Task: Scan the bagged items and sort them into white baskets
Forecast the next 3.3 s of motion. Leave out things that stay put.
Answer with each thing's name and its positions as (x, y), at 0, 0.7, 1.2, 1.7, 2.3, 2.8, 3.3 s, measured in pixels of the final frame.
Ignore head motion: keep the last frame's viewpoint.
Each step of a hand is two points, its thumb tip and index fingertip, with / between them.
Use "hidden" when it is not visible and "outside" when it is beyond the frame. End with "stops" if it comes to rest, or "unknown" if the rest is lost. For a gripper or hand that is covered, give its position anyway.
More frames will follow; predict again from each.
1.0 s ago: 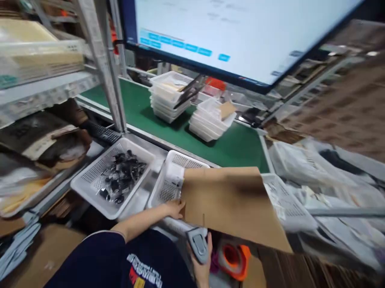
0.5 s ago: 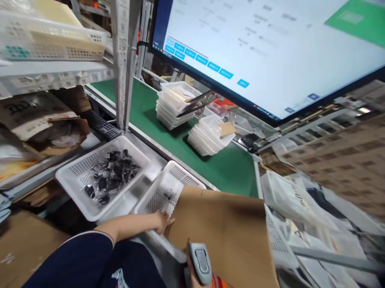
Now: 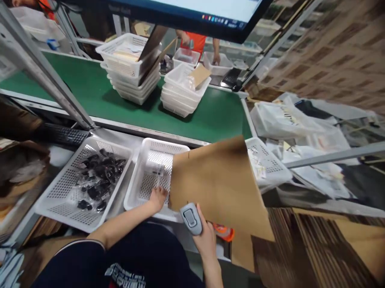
gray handheld barcode scanner: (191, 218) (186, 218) (181, 232) (184, 243) (166, 216) (203, 241) (185, 230)
small black item in clear bag: hidden hidden hidden hidden (127, 175) (174, 201) (171, 202)
right hand: (194, 226)/(197, 207) (179, 223)/(182, 214) (175, 237)/(179, 222) (185, 253)/(183, 244) (159, 227)/(163, 211) (202, 242)/(179, 228) (172, 237)/(181, 213)

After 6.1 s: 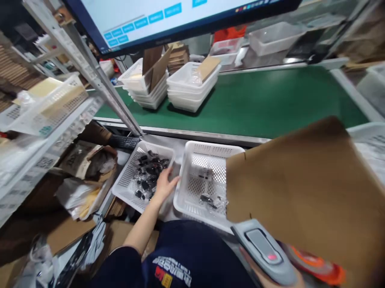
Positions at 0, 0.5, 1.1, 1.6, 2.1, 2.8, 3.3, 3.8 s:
gray handheld barcode scanner: hidden hidden (217, 215) (235, 235) (222, 225) (224, 214) (236, 235) (236, 240)
small black item in clear bag: hidden hidden (200, 185) (207, 201) stops
small black item in clear bag: hidden hidden hidden hidden (157, 164) (199, 179) (193, 198) (193, 198)
left hand: (176, 177)/(172, 166) (138, 159)/(136, 159) (196, 181)/(192, 181) (157, 169)/(159, 162) (159, 168)/(160, 165) (192, 176)/(189, 176) (189, 191)/(190, 188) (155, 161)/(156, 155)

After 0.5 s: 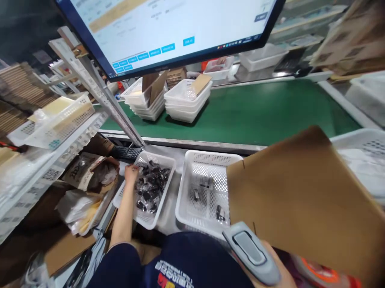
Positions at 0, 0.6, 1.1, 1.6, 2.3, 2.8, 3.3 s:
gray handheld barcode scanner: hidden (219, 225) (239, 246) (225, 236) (226, 223) (240, 247) (241, 253)
small black item in clear bag: hidden (201, 194) (209, 211) stops
small black item in clear bag: hidden hidden hidden (158, 174) (200, 188) (196, 208) (196, 208)
left hand: (139, 169)/(138, 169) (196, 190)/(193, 190) (158, 179)/(160, 172) (160, 178)/(161, 174) (192, 185)/(190, 185) (190, 201)/(192, 198) (156, 170)/(157, 165)

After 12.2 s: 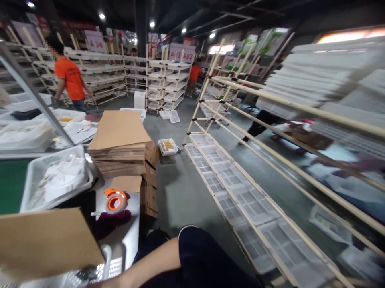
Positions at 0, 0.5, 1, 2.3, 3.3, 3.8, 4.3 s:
gray handheld barcode scanner: hidden (75, 286) outside outside outside outside outside

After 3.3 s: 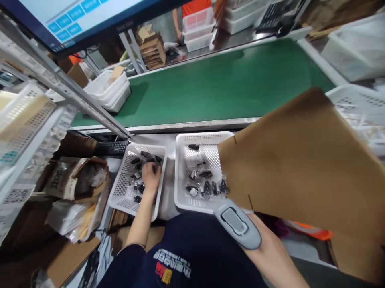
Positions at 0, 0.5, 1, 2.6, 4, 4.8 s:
gray handheld barcode scanner: (237, 223) (211, 207) (205, 197) hidden (242, 223) (216, 202)
small black item in clear bag: (155, 167) (161, 169) (179, 172) (176, 161) hidden hidden
left hand: (159, 168)/(157, 166) (155, 165)/(155, 164) (180, 177)/(178, 173) (176, 168)/(175, 163) (181, 172)/(184, 165) (169, 159)/(166, 161)
right hand: (237, 231)/(232, 215) (220, 217)/(213, 208) (193, 206)/(195, 181) unknown

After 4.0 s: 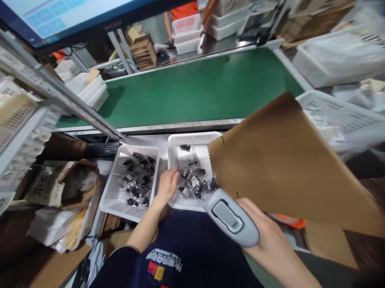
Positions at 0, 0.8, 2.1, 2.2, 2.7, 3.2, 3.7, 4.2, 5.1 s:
gray handheld barcode scanner: (230, 217) (207, 199) (205, 203) (198, 198) (201, 203) (223, 218) (209, 207) (221, 213) (229, 216)
small black item in clear bag: hidden hidden hidden (160, 165) (181, 174) hidden hidden hidden hidden
small black item in clear bag: hidden hidden hidden hidden hidden hidden (169, 169) (180, 177) hidden
left hand: (174, 172)/(176, 165) (161, 160)/(159, 162) unknown
right hand: (237, 225)/(229, 214) (214, 210)/(207, 198) (213, 213)/(208, 206) (208, 208)/(201, 200) (212, 213)/(202, 200) (229, 227)/(226, 220) (217, 219)/(211, 209) (229, 225)/(222, 216) (230, 224)/(230, 221)

